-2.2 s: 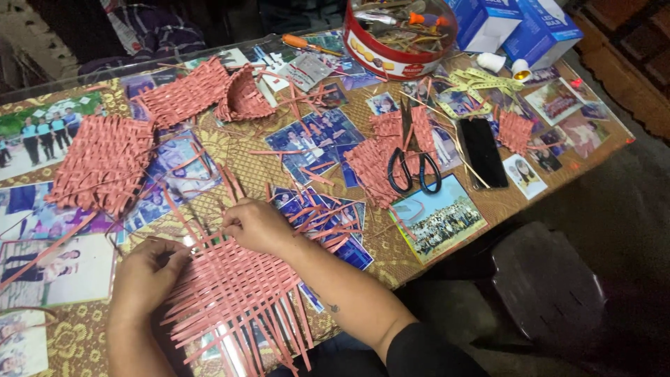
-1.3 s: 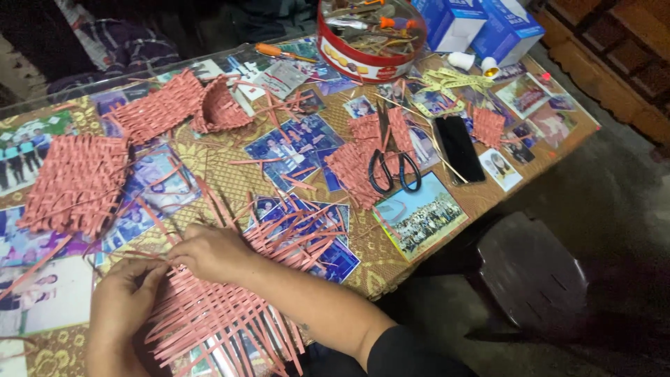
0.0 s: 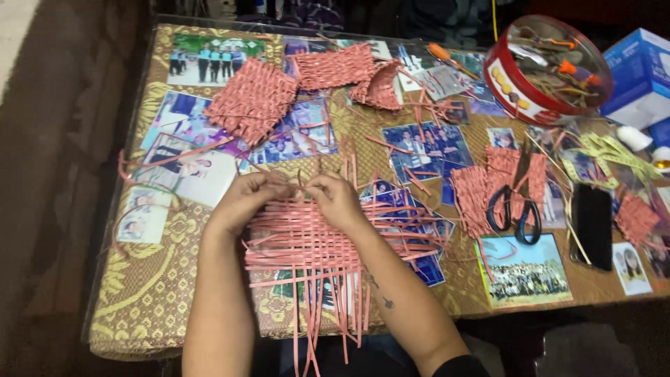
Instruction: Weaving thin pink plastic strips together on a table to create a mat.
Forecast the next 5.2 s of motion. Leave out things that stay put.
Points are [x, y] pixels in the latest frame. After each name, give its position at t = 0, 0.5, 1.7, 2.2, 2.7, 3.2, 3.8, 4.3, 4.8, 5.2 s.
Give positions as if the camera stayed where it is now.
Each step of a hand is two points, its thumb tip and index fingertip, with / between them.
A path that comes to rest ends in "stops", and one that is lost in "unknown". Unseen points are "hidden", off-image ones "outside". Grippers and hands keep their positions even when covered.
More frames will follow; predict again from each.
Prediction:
unfinished pink woven mat with loose strip ends: [309, 236] [311, 235] [319, 237] [319, 239] [315, 239] [323, 233] [328, 232] [326, 229] [320, 231] [325, 227]
left hand: [288, 188]/[289, 184] [285, 191]/[286, 186] [290, 206]/[288, 197] [296, 215]/[289, 192] [313, 266]/[291, 264] [315, 252]/[291, 254] [315, 255]/[297, 246] [313, 255]/[300, 242] [316, 255]/[299, 239] [334, 263]/[302, 244]
right hand: [308, 190]/[306, 189] [309, 189]/[307, 189] [308, 193]/[306, 193] [309, 193]/[307, 192] [301, 198]/[302, 192] [295, 211]/[289, 202] [296, 211]/[293, 200] [296, 209]/[293, 196] [298, 204]/[297, 202] [300, 211]/[297, 201]

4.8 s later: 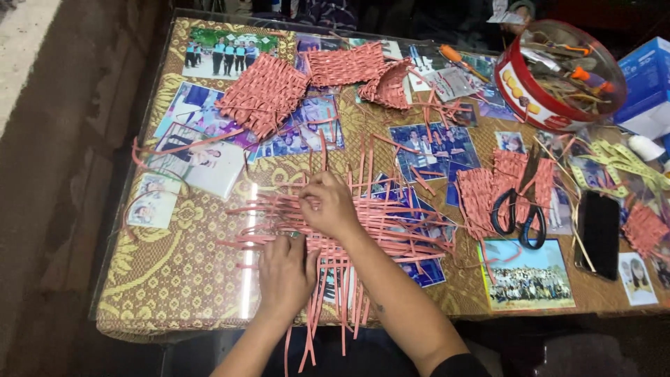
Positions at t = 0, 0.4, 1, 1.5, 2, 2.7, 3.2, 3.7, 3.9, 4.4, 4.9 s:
unfinished pink woven mat with loose strip ends: [322, 227] [327, 223] [330, 227] [337, 232] [343, 237] [349, 233] stops
left hand: [317, 250]/[301, 234] [335, 259]/[304, 239] [327, 261]/[302, 234] [326, 260]/[305, 237] [347, 224]/[346, 191] [355, 223]/[346, 197] [355, 224]/[347, 199] [357, 223]/[349, 198] [358, 223]/[350, 194] [366, 209]/[350, 188] [362, 211]/[348, 195]
right hand: [301, 200]/[301, 198] [303, 206]/[300, 197] [307, 207]/[298, 190] [343, 208]/[350, 186] [356, 206]/[347, 191] [390, 191]/[391, 184] [387, 188]/[385, 186] [381, 193]/[379, 192] [395, 190]/[387, 195] [380, 197]/[377, 200] [388, 197]/[385, 196]

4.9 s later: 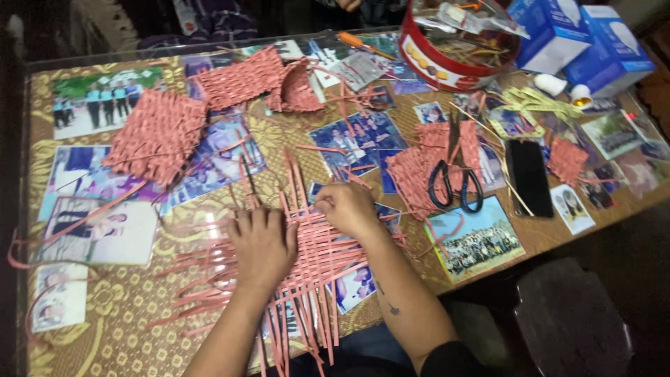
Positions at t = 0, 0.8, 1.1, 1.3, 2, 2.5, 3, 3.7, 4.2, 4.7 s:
left hand: [297, 227]/[279, 214] [295, 226]/[275, 215] [296, 228]/[275, 218] [295, 228]/[277, 219] [292, 229]/[273, 217] [304, 233]/[304, 219] [310, 237]/[303, 214] [271, 244]/[261, 228] [264, 268]/[256, 252] [291, 284]/[266, 255]
right hand: [320, 204]/[317, 203] [313, 210]/[312, 213] [315, 212]/[312, 215] [320, 195]/[313, 195] [324, 217]/[323, 204] [320, 231]/[317, 205] [321, 212]/[321, 199] [314, 318]/[297, 262] [343, 262]/[318, 251] [327, 290]/[298, 256]

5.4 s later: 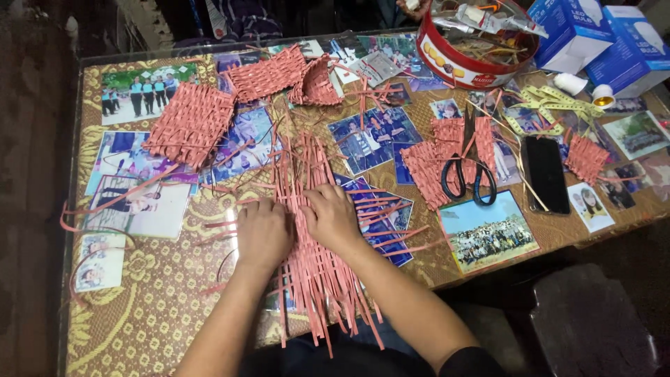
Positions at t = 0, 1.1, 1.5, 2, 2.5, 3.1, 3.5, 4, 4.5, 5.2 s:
left hand: [287, 221]/[277, 214] [323, 235]/[321, 208] [279, 211]/[269, 202] [282, 208]/[273, 207] [289, 212]/[287, 209] [297, 213]/[286, 208] stops
right hand: [302, 208]/[303, 194] [303, 206]/[300, 195] [301, 208]/[297, 198] [301, 208]/[298, 201] [301, 209]/[300, 202] [318, 212]/[315, 200] stops

